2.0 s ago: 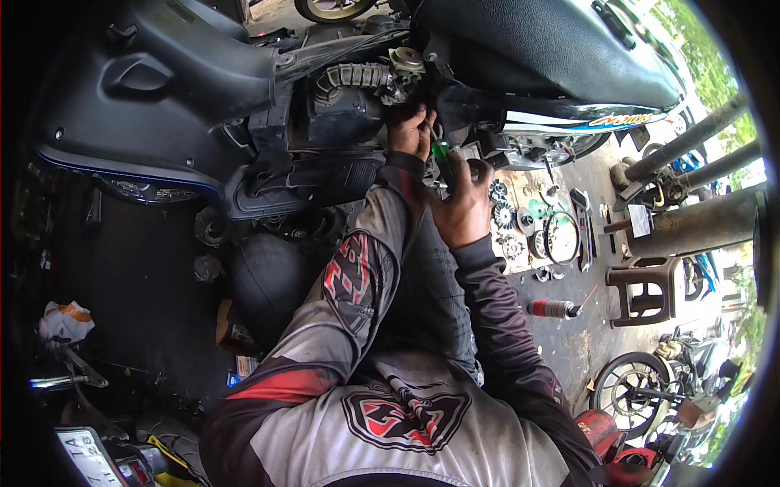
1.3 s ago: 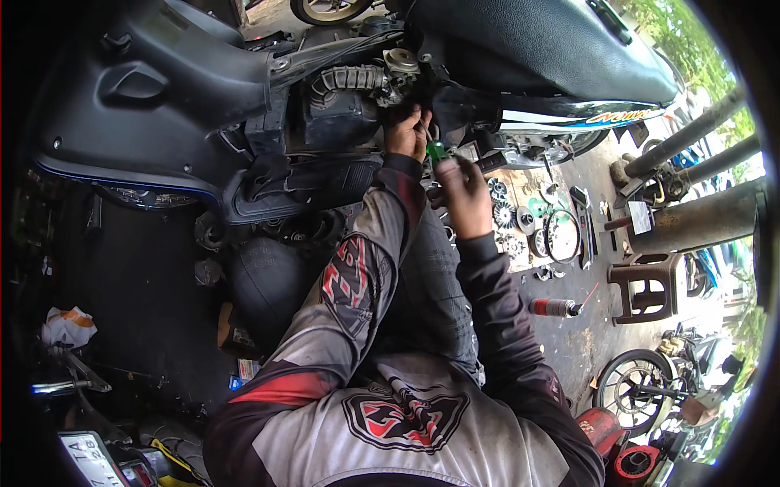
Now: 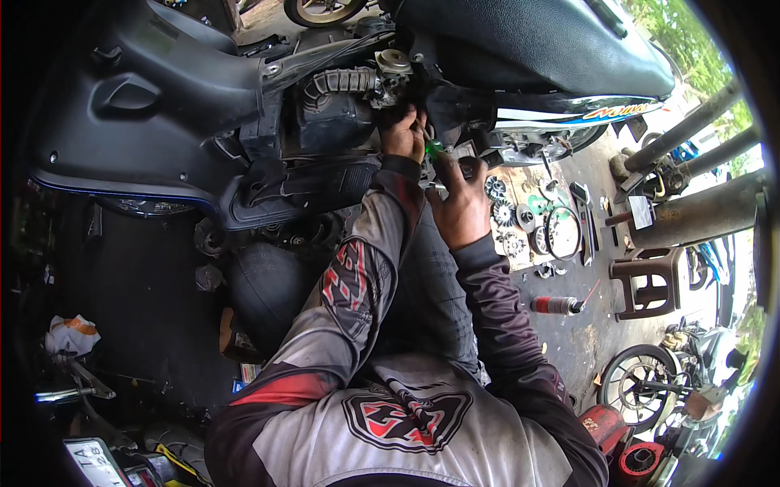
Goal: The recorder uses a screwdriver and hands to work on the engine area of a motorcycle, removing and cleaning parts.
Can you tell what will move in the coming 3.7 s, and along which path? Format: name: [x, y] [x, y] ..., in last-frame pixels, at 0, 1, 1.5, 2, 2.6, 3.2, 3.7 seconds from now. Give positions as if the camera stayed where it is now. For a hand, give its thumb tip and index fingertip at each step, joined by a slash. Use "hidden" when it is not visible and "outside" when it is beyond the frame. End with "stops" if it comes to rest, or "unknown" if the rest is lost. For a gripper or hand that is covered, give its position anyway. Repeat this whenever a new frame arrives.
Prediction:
right hand: [438, 174]/[450, 150] [453, 159]/[437, 160] [455, 153]/[438, 156] [444, 157]/[449, 146] [460, 154]/[451, 150] [426, 173]/[441, 144] [418, 165]/[434, 137]

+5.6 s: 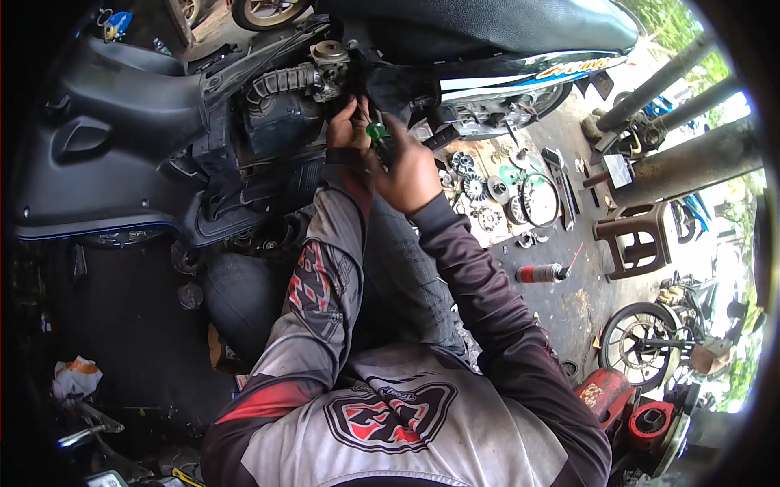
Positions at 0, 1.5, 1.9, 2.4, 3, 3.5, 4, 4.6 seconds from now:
right hand: [385, 134]/[392, 122] [384, 135]/[390, 117] [387, 138]/[393, 119] [401, 130]/[397, 128] [376, 152]/[389, 118] [380, 141]/[393, 111] [376, 146]/[386, 112] [382, 149]/[386, 122]

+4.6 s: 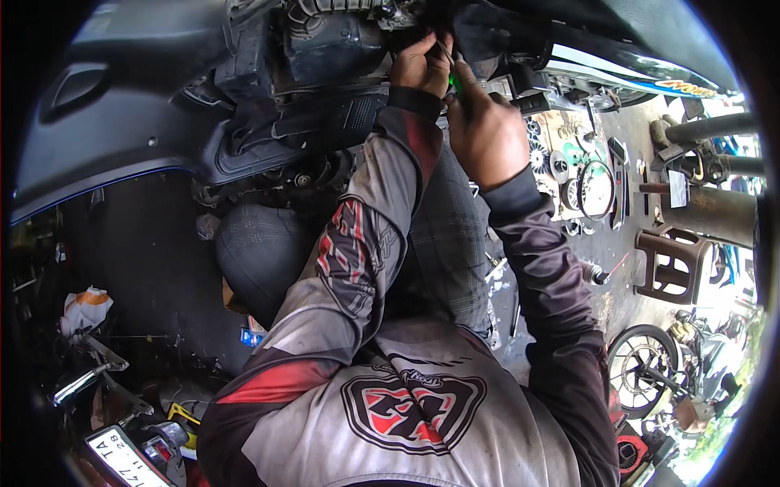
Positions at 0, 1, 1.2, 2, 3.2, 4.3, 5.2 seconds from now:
left hand: [427, 34]/[429, 24] [428, 30]/[425, 20] [423, 30]/[425, 21] [421, 33]/[429, 27] [422, 42]/[437, 42] [425, 29]/[426, 35] [412, 28]/[416, 32]
right hand: [454, 101]/[464, 68] [490, 86]/[470, 90] [451, 112]/[462, 75] [451, 92]/[460, 69] [474, 84]/[461, 77] [479, 88]/[459, 89] [467, 85]/[451, 65]

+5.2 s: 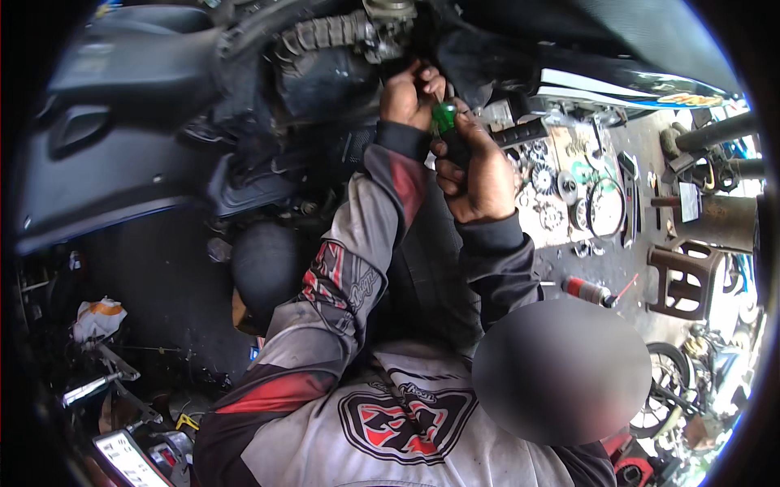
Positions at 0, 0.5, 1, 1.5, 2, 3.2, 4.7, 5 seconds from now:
green-handled screwdriver: [444, 116] [466, 236] [464, 240] [424, 160] [401, 120] [406, 114] [376, 128] [389, 130]
left hand: [414, 58]/[417, 64] [405, 13]/outside [399, 13]/outside [364, 69]/[372, 69] [387, 60]/[393, 49] [394, 61]/[397, 51] [387, 61]/[390, 68] [392, 59]/[393, 63]
right hand: [465, 123]/[450, 100] [459, 264]/[482, 239] [464, 263]/[484, 237] [431, 196]/[448, 154] [410, 151]/[422, 109] [404, 135]/[425, 117] [381, 175]/[401, 127] [392, 166]/[428, 123]

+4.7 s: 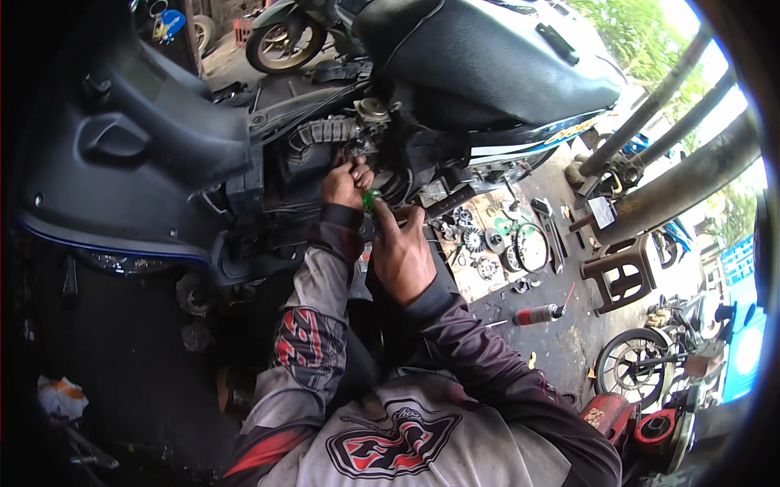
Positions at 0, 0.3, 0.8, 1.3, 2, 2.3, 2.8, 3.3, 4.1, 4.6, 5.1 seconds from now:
right hand: [374, 233]/[389, 195] [381, 225]/[403, 191] [382, 220]/[397, 192] [395, 201]/[391, 199] [387, 204]/[395, 190] [395, 202]/[392, 196] [389, 200]/[392, 182] [393, 197]/[395, 196] [395, 205]/[398, 189] [391, 190]/[399, 171] [398, 184]/[390, 179]

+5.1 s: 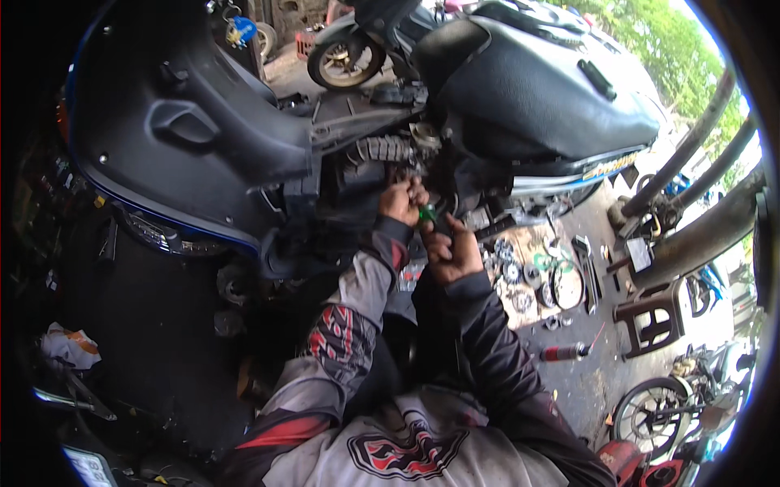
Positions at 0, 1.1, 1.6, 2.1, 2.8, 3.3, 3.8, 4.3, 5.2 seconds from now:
green-handled screwdriver: [425, 214] [425, 214] [411, 217] [427, 215] [417, 220] [426, 213] [431, 211] [489, 291] [530, 321]
left hand: [409, 175]/[409, 177] [412, 174]/[412, 173] [403, 174]/[404, 174] [404, 172]/[406, 172] [399, 176]/[403, 176] [403, 168]/[406, 172] [399, 166]/[401, 171] [396, 158]/[395, 164] [309, 246]/[302, 235]
right hand: [443, 208]/[435, 203] [426, 218]/[436, 198] [420, 230]/[416, 206] [428, 234]/[424, 200] [421, 224]/[429, 203] [436, 209]/[427, 202] [426, 213]/[428, 203] [488, 316]/[499, 295] [582, 213]/[598, 207]

